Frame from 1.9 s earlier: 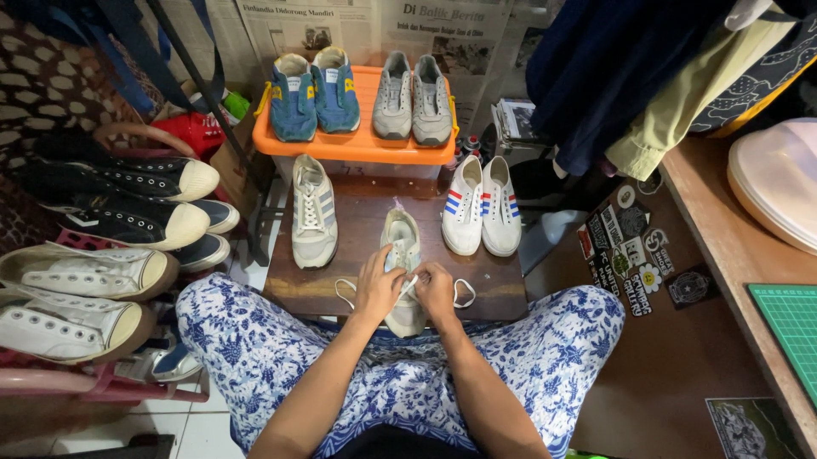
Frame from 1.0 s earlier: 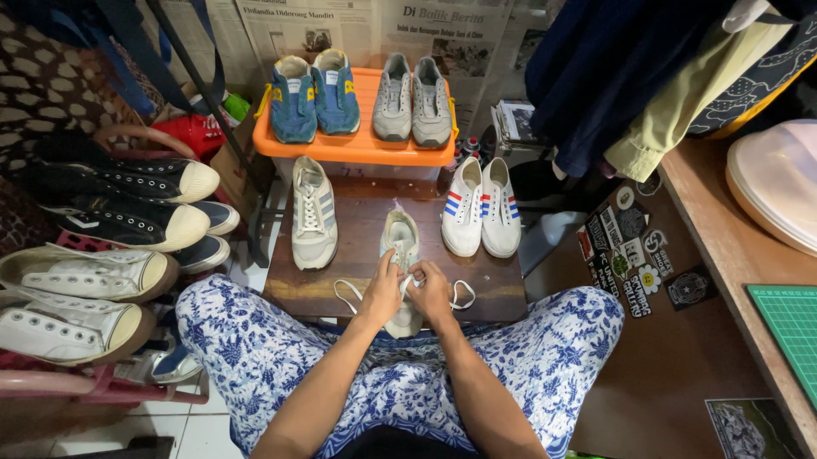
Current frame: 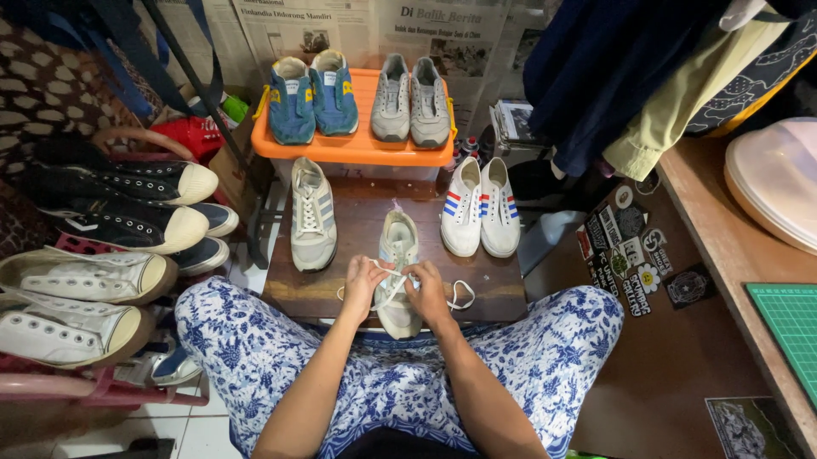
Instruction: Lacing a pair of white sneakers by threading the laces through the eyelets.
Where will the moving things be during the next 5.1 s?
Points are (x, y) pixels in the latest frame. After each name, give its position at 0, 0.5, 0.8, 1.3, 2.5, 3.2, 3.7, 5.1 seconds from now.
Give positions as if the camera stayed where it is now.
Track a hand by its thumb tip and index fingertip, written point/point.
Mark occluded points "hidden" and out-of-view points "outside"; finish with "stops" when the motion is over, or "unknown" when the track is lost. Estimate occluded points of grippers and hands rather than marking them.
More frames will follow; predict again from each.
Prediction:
left hand: (363, 256)/(368, 258) (382, 266)/(374, 269) (380, 278)/(377, 278) (367, 260)/(374, 256) (360, 264)/(365, 270) (359, 260)/(357, 269) (382, 279)/(370, 275) (392, 285)/(386, 281)

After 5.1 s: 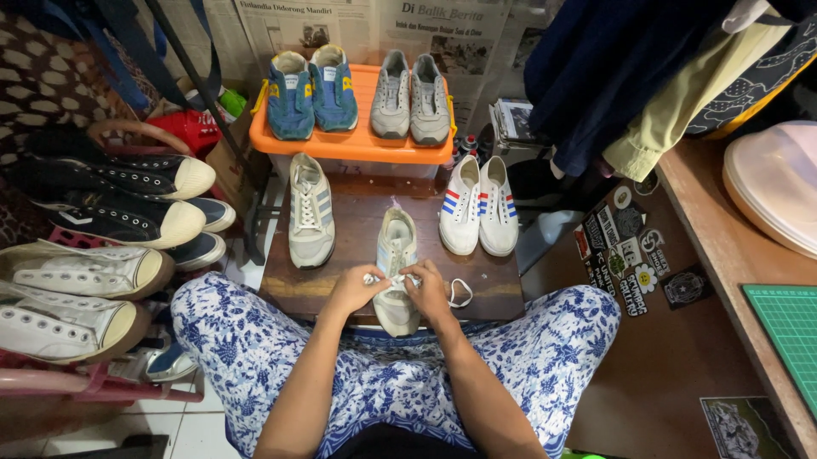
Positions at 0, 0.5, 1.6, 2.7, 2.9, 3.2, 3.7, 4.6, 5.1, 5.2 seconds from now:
white shoelace: (396, 279) (393, 275) (396, 277) (400, 283) (405, 277) (419, 271) stops
left hand: (391, 283)/(385, 280) (377, 267)/(378, 273) (386, 275)/(381, 276) (394, 265)/(401, 259) (383, 256)/(402, 256) (373, 252)/(390, 252) (403, 297)/(406, 291) (384, 270)/(391, 260) stops
right hand: (405, 279)/(400, 272) (404, 279)/(400, 272) (403, 281)/(404, 268) (383, 292)/(389, 274) (402, 279)/(400, 270) (422, 264)/(424, 258) (443, 265)/(444, 258) (443, 278)/(445, 248) (406, 279)/(400, 277) (393, 280)/(392, 272)

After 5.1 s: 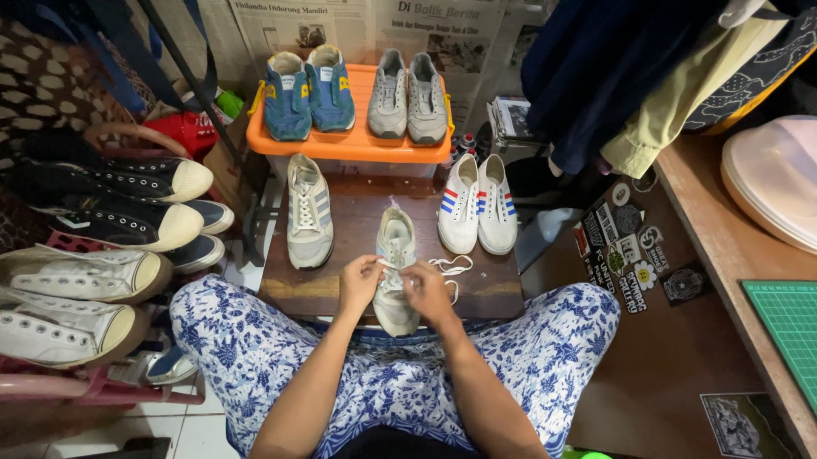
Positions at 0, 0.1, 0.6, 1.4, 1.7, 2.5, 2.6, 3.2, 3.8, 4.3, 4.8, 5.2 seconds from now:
right hand: (404, 278)/(399, 276) (391, 279)/(390, 271) (400, 279)/(401, 273) (402, 279)/(405, 280) (394, 285)/(397, 285) (402, 281)/(407, 280) (400, 279)/(404, 281) (412, 278)/(417, 278) (409, 277)/(411, 267) (422, 269)/(424, 268) (440, 258)/(432, 255) (439, 268)/(438, 262)

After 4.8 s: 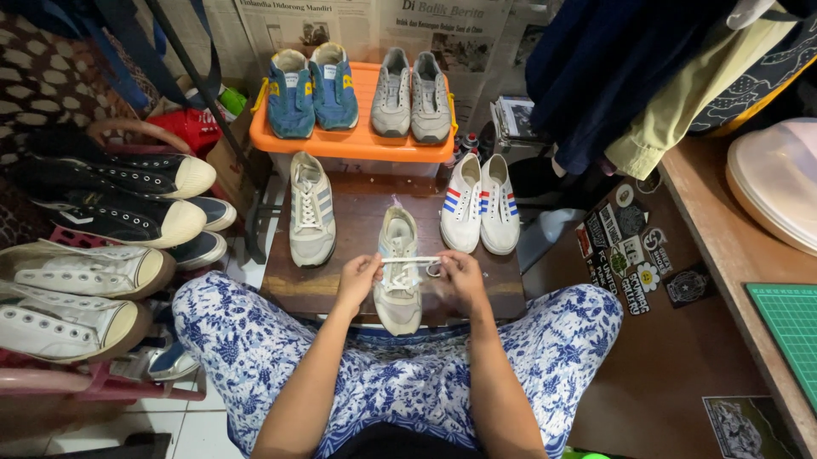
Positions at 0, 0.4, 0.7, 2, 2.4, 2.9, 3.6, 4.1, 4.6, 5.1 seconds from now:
left hand: (379, 255)/(382, 263) (388, 261)/(387, 269) (398, 270)/(397, 276) (390, 274)/(388, 271) (391, 277)/(389, 272) (388, 279)/(389, 274) (395, 274)/(388, 273) stops
right hand: (442, 258)/(434, 254) (441, 267)/(439, 261) (400, 278)/(403, 278) (405, 278)/(399, 273) (404, 277)/(398, 272) (404, 279)/(398, 272) (405, 279)/(397, 271) (399, 276)/(398, 272) (397, 273)/(399, 273) (425, 264)/(422, 262)

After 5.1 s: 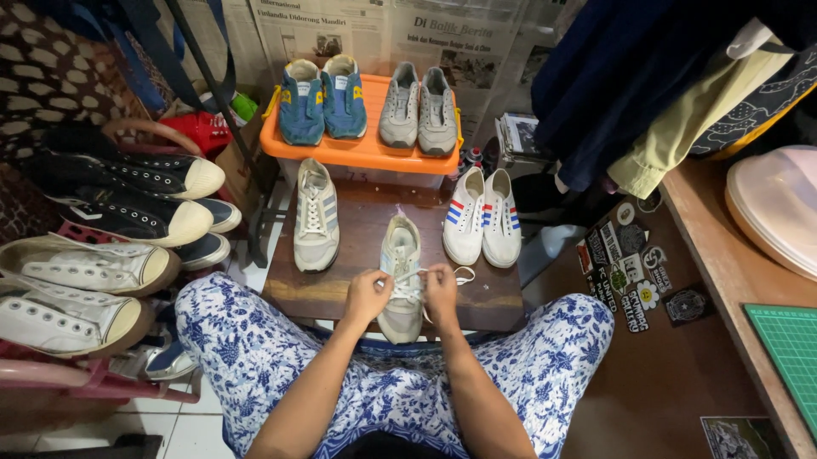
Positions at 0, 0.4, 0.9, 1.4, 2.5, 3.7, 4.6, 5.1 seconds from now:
right hand: (428, 273)/(425, 271) (447, 264)/(448, 264) (420, 281)/(421, 280) (441, 264)/(444, 272) (412, 278)/(421, 284) (424, 273)/(432, 277) (437, 259)/(438, 273) (421, 271)/(427, 282)

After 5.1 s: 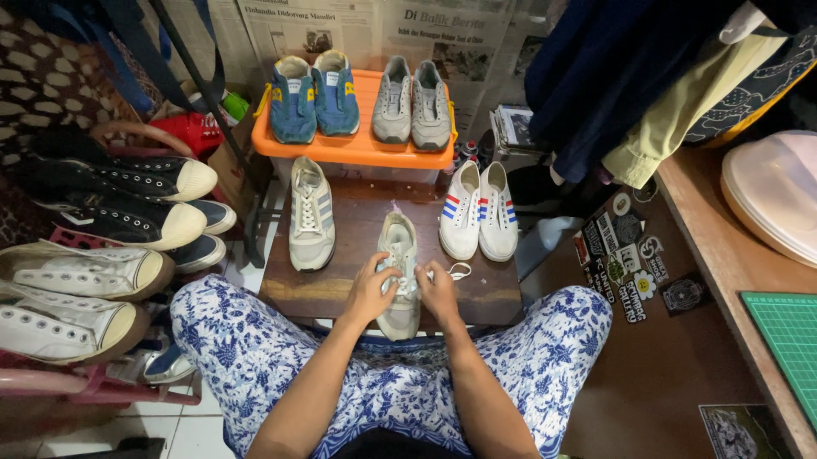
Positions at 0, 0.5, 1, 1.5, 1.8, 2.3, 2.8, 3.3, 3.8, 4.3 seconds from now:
white shoelace: (410, 278) (409, 280) (409, 273) (405, 272) (406, 273) (402, 272) (401, 273) (402, 278) (403, 276) (396, 267)
left hand: (395, 283)/(400, 277) (394, 287)/(400, 279) (399, 278)/(393, 277) (392, 271)/(391, 281) (395, 276)/(391, 279) (386, 274)/(385, 275) (382, 269)/(382, 272) (395, 275)/(391, 277) (400, 279)/(397, 273) (361, 259)/(360, 265)
right hand: (417, 267)/(424, 278) (417, 267)/(420, 278) (419, 260)/(421, 270) (413, 266)/(416, 273) (410, 267)/(414, 272) (410, 270)/(413, 274) (406, 274)/(409, 276) (403, 279)/(403, 277) (402, 276)/(402, 271) (415, 272)/(417, 269)

